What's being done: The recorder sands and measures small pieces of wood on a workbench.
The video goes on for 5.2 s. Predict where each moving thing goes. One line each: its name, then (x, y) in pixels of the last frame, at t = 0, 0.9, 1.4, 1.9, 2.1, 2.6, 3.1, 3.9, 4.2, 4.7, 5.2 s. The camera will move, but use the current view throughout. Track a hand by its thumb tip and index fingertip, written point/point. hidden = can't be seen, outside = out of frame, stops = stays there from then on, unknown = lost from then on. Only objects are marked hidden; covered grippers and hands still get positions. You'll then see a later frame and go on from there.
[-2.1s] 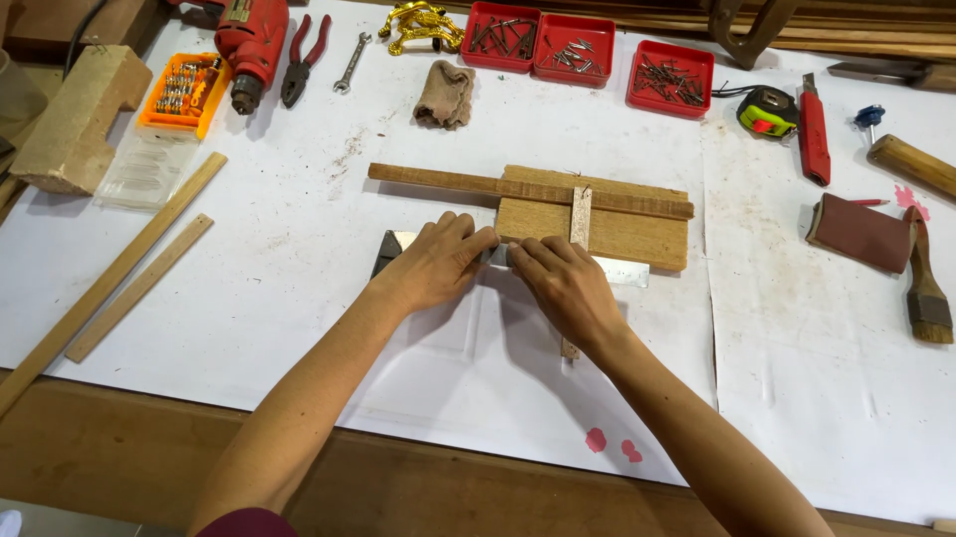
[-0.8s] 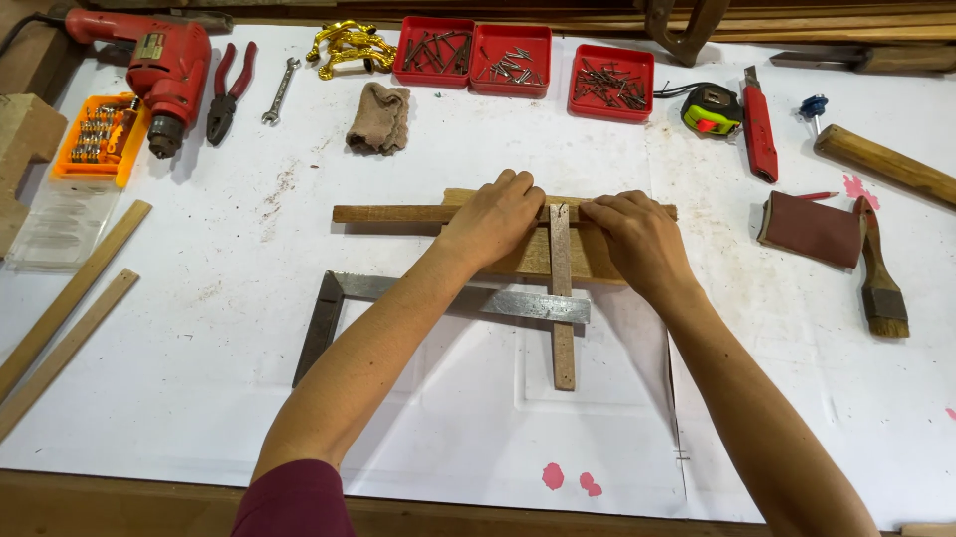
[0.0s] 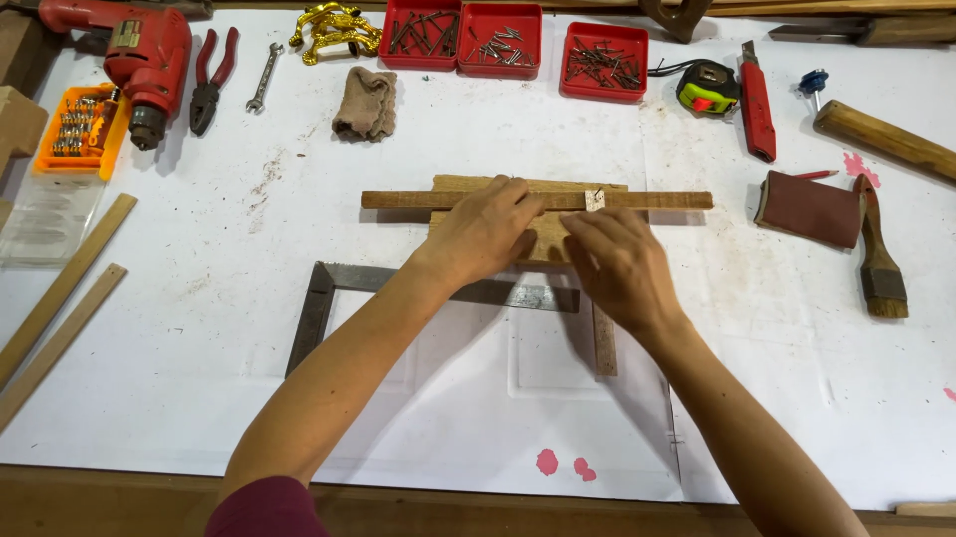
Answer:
steel try square with dark handle: (421, 286) (411, 278) (488, 246) (539, 209) (543, 208) (547, 210) (548, 211) (544, 214) stops
left hand: (532, 237)/(530, 211) (479, 299)/(476, 269) (504, 263)/(525, 230) (576, 231)/(585, 204) (583, 225)/(580, 212) (581, 231)/(570, 219) (576, 230)/(568, 220) (572, 228)/(570, 220) stops
right hand: (567, 238)/(565, 221) (515, 299)/(508, 268) (572, 263)/(561, 224) (630, 244)/(635, 208) (635, 241)/(641, 206) (635, 240)/(639, 210) (635, 242)/(641, 211) stops

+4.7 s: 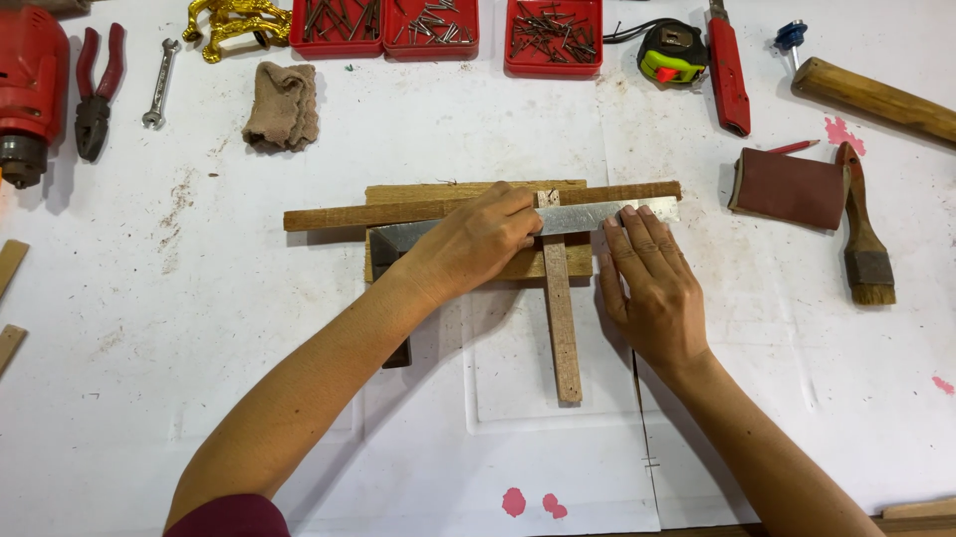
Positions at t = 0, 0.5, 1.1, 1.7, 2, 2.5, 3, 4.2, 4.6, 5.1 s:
steel try square with dark handle: (497, 225) (498, 226) (500, 226) (496, 228) (487, 233) (421, 248) (390, 248) stops
left hand: (527, 232)/(528, 226) (528, 234)/(531, 228) (526, 234)/(529, 228) (526, 236)/(526, 232) (514, 242)/(514, 238) (449, 260)/(449, 252) (420, 255)/(419, 253) (413, 253)/(414, 250) (413, 253)/(414, 251) (404, 245)/(414, 246)
right hand: (607, 254)/(612, 221) (609, 254)/(614, 220) (611, 256)/(613, 224) (608, 256)/(611, 224) (602, 256)/(601, 225) (539, 278)/(539, 240) (509, 279)/(505, 244) (503, 273)/(497, 243) (502, 275)/(496, 243) (493, 278)/(490, 238)

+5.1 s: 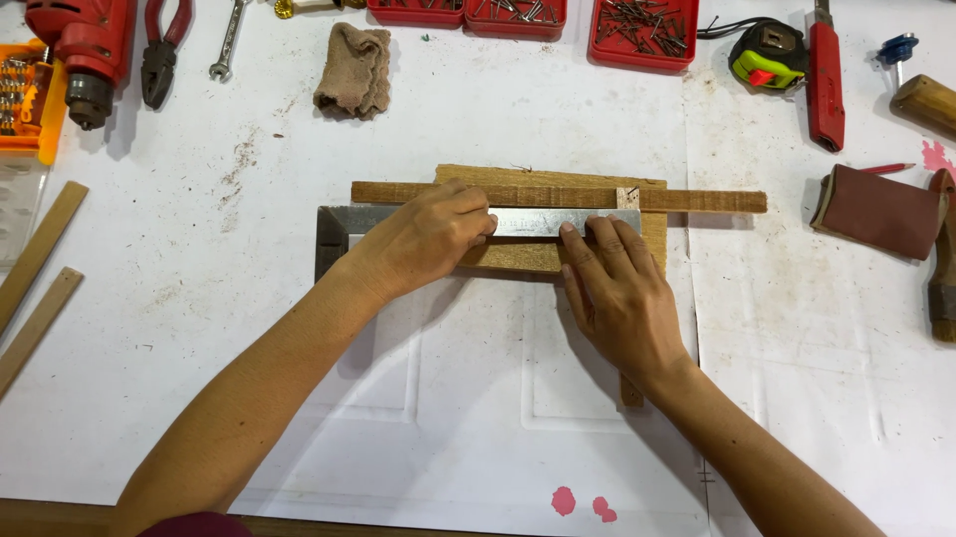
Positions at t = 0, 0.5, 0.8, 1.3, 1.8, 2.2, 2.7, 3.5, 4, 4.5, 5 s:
steel try square with dark handle: (457, 221) (460, 221) (462, 222) (460, 218) (463, 216) (467, 216) (468, 213) stops
red pencil: (881, 169) (881, 169) (881, 169) (881, 169) (881, 169) (881, 169) (881, 169) (881, 169) (881, 169) (881, 169) (947, 159)
left hand: (472, 225)/(482, 227) (475, 229)/(479, 230) (476, 229)/(474, 234) (473, 225)/(475, 228) (468, 222)/(475, 224) (472, 224)/(481, 219) (471, 225)/(486, 214) (476, 217)/(492, 199) (568, 213)/(583, 186) (742, 251)/(767, 225) (938, 174)/(948, 168)
right hand: (565, 267)/(568, 226) (545, 273)/(548, 222) (543, 275)/(550, 222) (544, 272)/(551, 218) (542, 273)/(554, 216) (542, 272)/(552, 215) (540, 266)/(551, 213) (542, 265)/(552, 208) (591, 256)/(613, 188) (749, 286)/(792, 231) outside

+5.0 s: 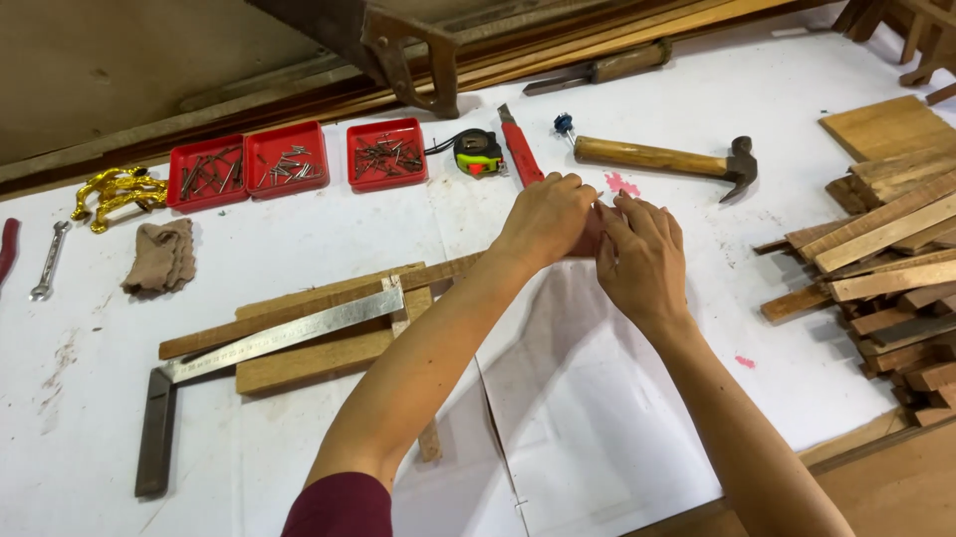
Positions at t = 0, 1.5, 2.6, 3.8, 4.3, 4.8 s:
steel try square with dark handle: (269, 340) (269, 340) (244, 341) (264, 347) (258, 348) (278, 345)
red pencil: (595, 198) (392, 195) (274, 325) (288, 334) (291, 336) (278, 305)
left hand: (579, 210)/(585, 205) (378, 202)/(371, 197) (271, 345)/(259, 307) (288, 347)/(279, 311) (288, 347)/(279, 310) (276, 309)/(281, 312)
right hand: (608, 236)/(602, 206) (389, 226)/(384, 193) (299, 346)/(303, 299) (320, 344)/(316, 307) (316, 345)/(311, 308) (329, 344)/(319, 308)

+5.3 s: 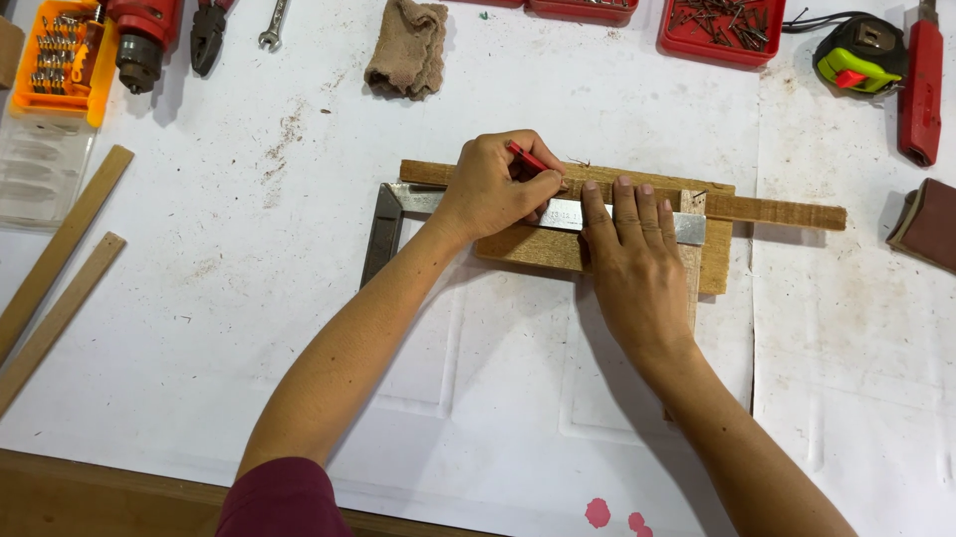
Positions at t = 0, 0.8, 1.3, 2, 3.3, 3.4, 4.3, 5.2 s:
left hand: (555, 176)/(554, 181) (557, 171)/(554, 176) (556, 171)/(555, 174) (554, 171)/(553, 175) (554, 170)/(553, 173) (555, 169)/(554, 172) (557, 165)/(556, 168) (554, 158)/(555, 159)

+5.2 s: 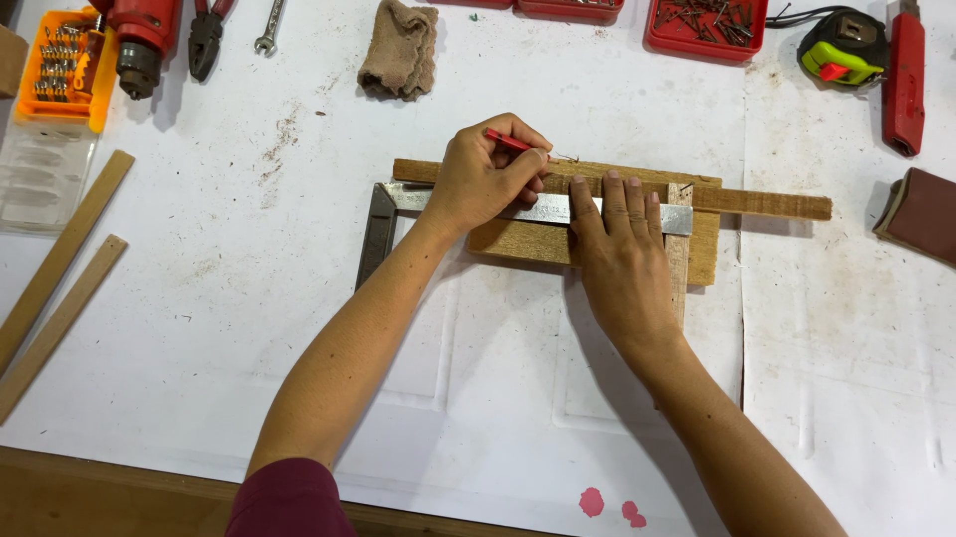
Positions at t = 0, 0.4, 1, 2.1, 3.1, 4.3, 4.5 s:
steel try square with dark handle: (517, 206) (517, 207) (515, 221) (543, 230) (543, 230) (518, 233) (505, 223)
red pencil: (517, 145) (533, 213) (526, 213) outside outside outside outside
left hand: (544, 153)/(546, 155) (545, 195)/(558, 183) (527, 245)/(537, 221) outside outside (507, 236)/(526, 199) (500, 230)/(517, 199)
right hand: (572, 226)/(581, 180) (569, 221)/(583, 177) (572, 238)/(575, 194) outside outside (538, 245)/(543, 209) (535, 240)/(532, 210)

